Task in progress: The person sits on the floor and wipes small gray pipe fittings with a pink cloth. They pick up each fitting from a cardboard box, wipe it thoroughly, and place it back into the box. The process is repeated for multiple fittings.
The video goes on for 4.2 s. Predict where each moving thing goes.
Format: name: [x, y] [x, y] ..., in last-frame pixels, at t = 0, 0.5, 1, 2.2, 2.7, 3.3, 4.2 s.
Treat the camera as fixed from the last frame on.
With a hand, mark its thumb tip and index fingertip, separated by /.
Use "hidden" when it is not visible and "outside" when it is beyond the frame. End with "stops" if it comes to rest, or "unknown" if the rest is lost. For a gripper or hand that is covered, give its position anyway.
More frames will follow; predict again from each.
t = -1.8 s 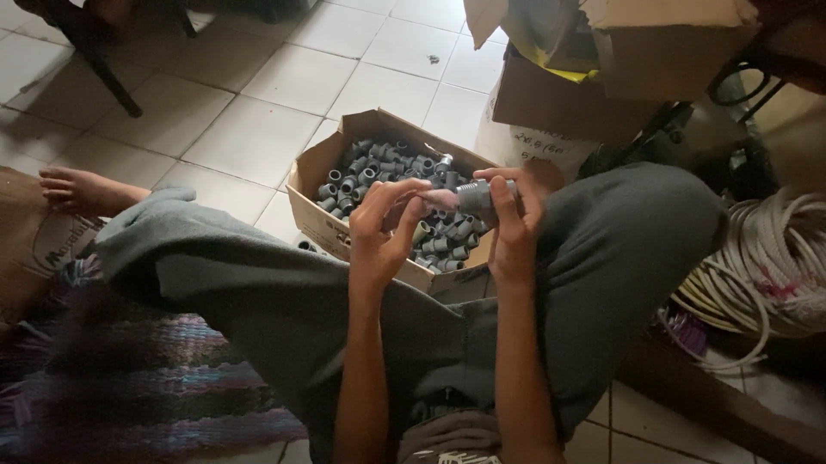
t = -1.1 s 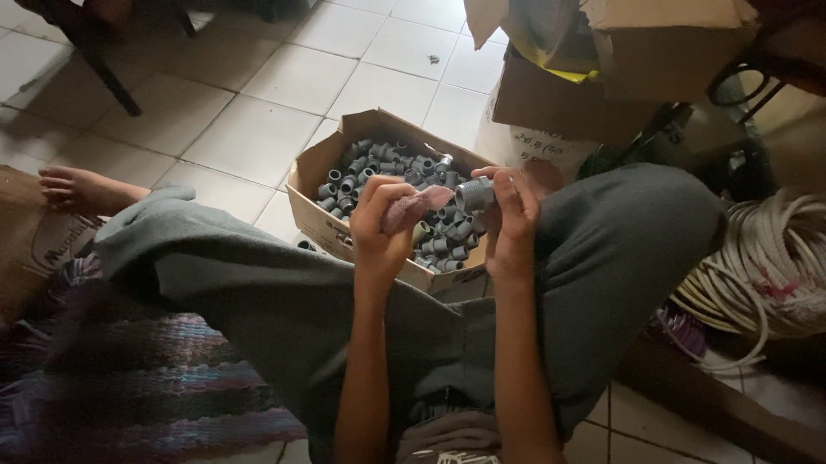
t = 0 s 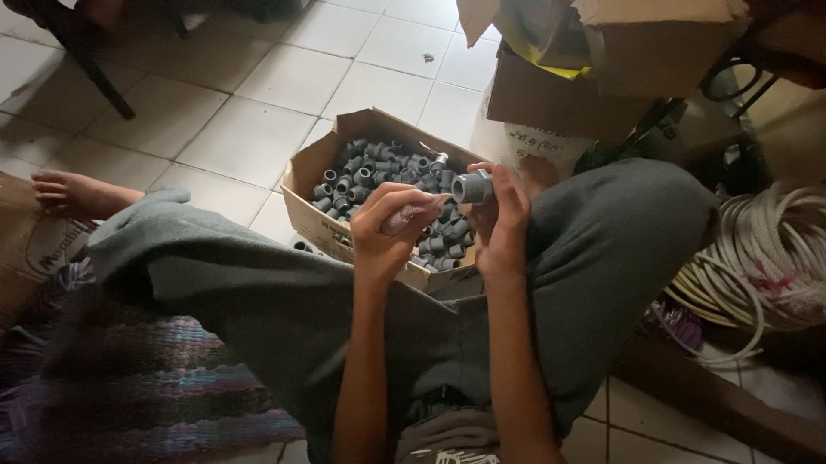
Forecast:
gray pipe fitting: [472, 188] [462, 194] [452, 207] [456, 194] stops
right hand: [502, 173]/[475, 166] [486, 171]/[462, 171] [459, 183]/[443, 190] [467, 170]/[456, 174] stops

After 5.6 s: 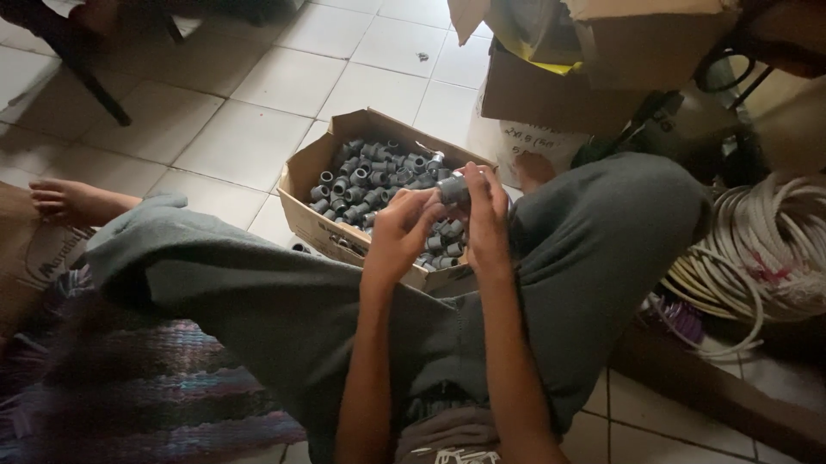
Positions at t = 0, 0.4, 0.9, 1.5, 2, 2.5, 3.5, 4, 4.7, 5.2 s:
pink cloth: [423, 210] [431, 217] [414, 240] [414, 239] [441, 239] [451, 247] [482, 208] [448, 180] [483, 184] [534, 193]
gray pipe fitting: [454, 189] [452, 191] [405, 183] [427, 180] [452, 196] [462, 206] [464, 230] [442, 204] [481, 218] [463, 232]
left hand: [440, 210]/[444, 195] [449, 217]/[446, 213] [389, 190]/[406, 179] [406, 186]/[414, 196] [451, 216]/[444, 179] [459, 222]/[463, 191] [476, 248]/[475, 211] [456, 218]/[451, 185] [475, 238]/[471, 213] [468, 240]/[472, 216]
right hand: [473, 165]/[460, 176] [457, 173]/[452, 172] [432, 188]/[426, 175] [451, 180]/[443, 185] [470, 172]/[463, 181] [469, 176]/[463, 184] [502, 168]/[495, 178] [441, 190]/[446, 178] [471, 189]/[474, 195] [567, 171]/[550, 168]

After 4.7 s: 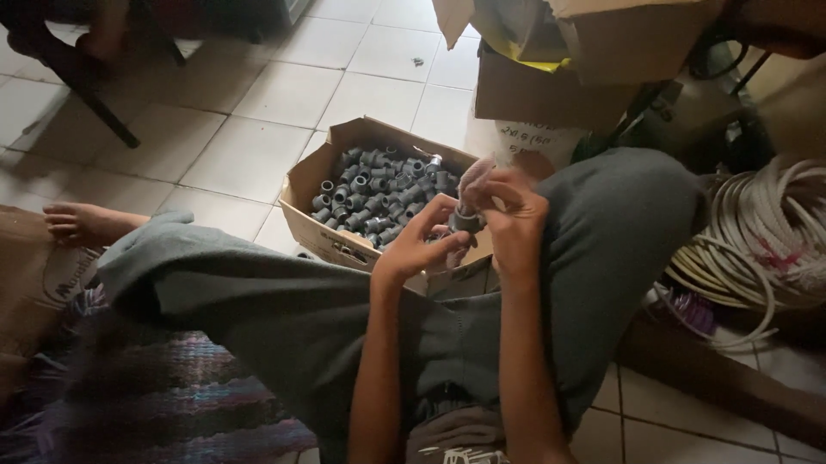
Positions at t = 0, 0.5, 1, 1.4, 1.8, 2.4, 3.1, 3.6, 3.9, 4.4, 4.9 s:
pink cloth: [474, 187] [523, 193] [462, 203] [415, 216] [413, 214] [447, 209] [466, 222] [466, 234] [453, 246] [464, 257] [474, 247]
gray pipe fitting: [466, 222] [451, 236] [305, 225] [248, 221] [282, 254] [296, 257] stops
gray pipe fitting: hidden hidden hidden hidden hidden hidden hidden [398, 141] [355, 176] [390, 193] [401, 194]
right hand: [462, 192]/[465, 198] [553, 169]/[537, 168] [471, 169]/[461, 175] [421, 167]/[404, 176] [416, 167]/[402, 177] [458, 161]/[439, 165] [486, 160]/[463, 173] [480, 180]/[461, 192] [454, 208]/[440, 229] [454, 214]/[434, 229] [438, 209]/[431, 203]

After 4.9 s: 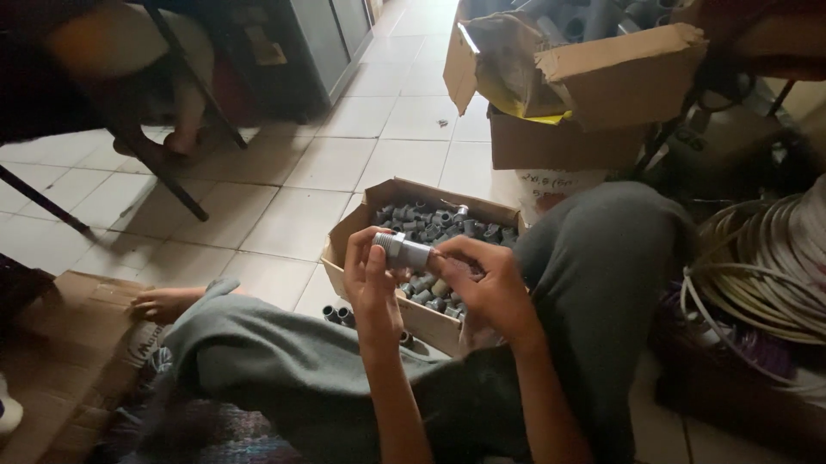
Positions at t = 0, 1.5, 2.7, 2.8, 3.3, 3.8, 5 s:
pink cloth: [467, 294] [443, 296] [448, 299] [449, 299] [451, 297] [444, 293] [446, 290]
gray pipe fitting: [403, 251] [396, 239] [401, 238] [404, 241] [406, 240] [402, 243] [423, 240]
left hand: [378, 252]/[383, 233] [377, 243]/[377, 228] [383, 242]/[385, 225] [385, 244]/[386, 226] [392, 244]/[390, 224] [389, 246]/[385, 224] [394, 241]/[392, 231]
right hand: [433, 262]/[427, 257] [420, 262]/[418, 242] [430, 254]/[427, 245] [432, 253]/[424, 246] [431, 252]/[433, 245] [428, 256]/[417, 250] [456, 236]/[443, 223]

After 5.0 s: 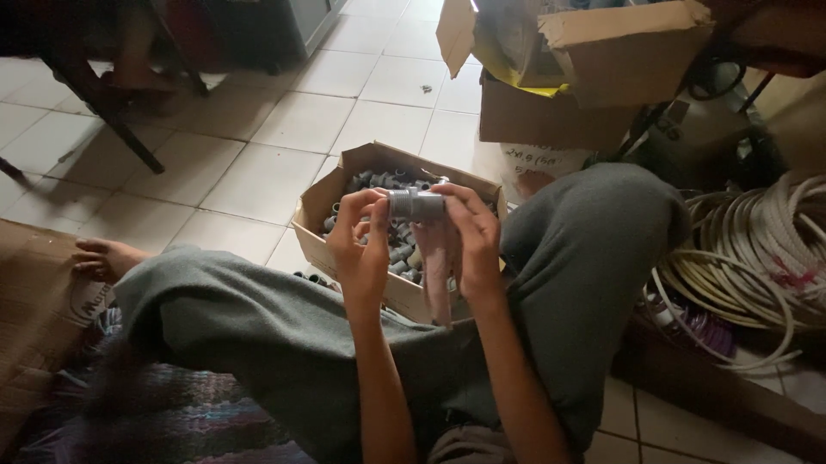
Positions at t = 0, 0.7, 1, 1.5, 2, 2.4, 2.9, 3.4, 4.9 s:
pink cloth: [436, 260] [380, 237] [408, 257] [421, 256] [440, 262] [447, 257] [458, 232] [464, 231] [465, 244]
gray pipe fitting: [416, 205] [391, 228] [397, 228] [433, 225] [445, 233] [446, 240] [453, 247] [457, 250] [398, 191]
left hand: [385, 204]/[383, 193] [388, 205]/[387, 205] [413, 216]/[414, 203] [449, 245]/[434, 186] [449, 256]/[441, 205] [451, 258]/[451, 232] [457, 263]/[457, 236] [460, 263]/[461, 238] [402, 194]/[399, 182]
right hand: [451, 203]/[438, 189] [389, 252]/[389, 203] [409, 221]/[409, 213] [434, 205]/[432, 199] [438, 208]/[440, 198] [441, 209]/[445, 199] [457, 208]/[459, 201] [463, 208]/[466, 206] [489, 192]/[490, 190]

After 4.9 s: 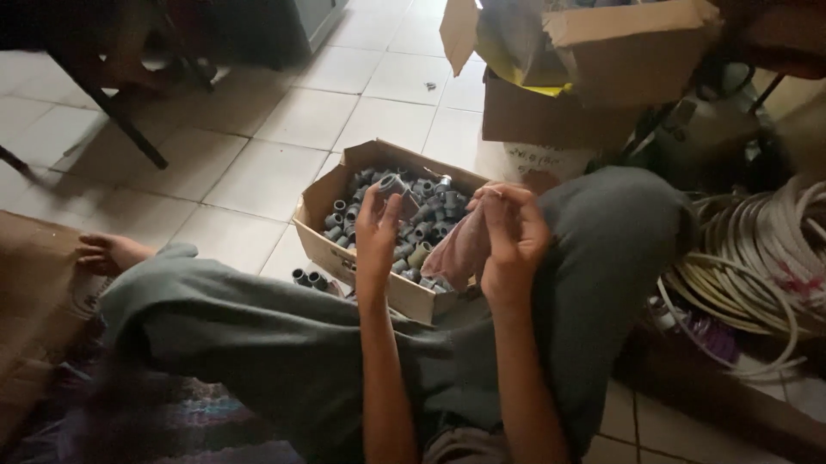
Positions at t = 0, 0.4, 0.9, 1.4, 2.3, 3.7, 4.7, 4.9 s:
pink cloth: [461, 249] [419, 256] [380, 255] [372, 260] [406, 250] [449, 243] [454, 288] [441, 292]
gray pipe fitting: [394, 195] [365, 54] [231, 198] [277, 255] [303, 267] stops
gray pipe fitting: hidden hidden hidden hidden hidden [438, 108] [388, 215] [388, 212]
left hand: [399, 196]/[397, 184] [383, 40]/[386, 38] [244, 188]/[237, 188] [283, 249]/[280, 251] [348, 222]/[350, 222] [385, 76]/[424, 39] [360, 202]/[356, 195] [361, 203]/[365, 195]
right hand: [486, 196]/[487, 195] [427, 205]/[428, 198] [383, 209]/[383, 203] [372, 212]/[372, 207] [421, 191]/[418, 188] [459, 191]/[464, 191] [415, 230]/[422, 224] [412, 231]/[413, 227]

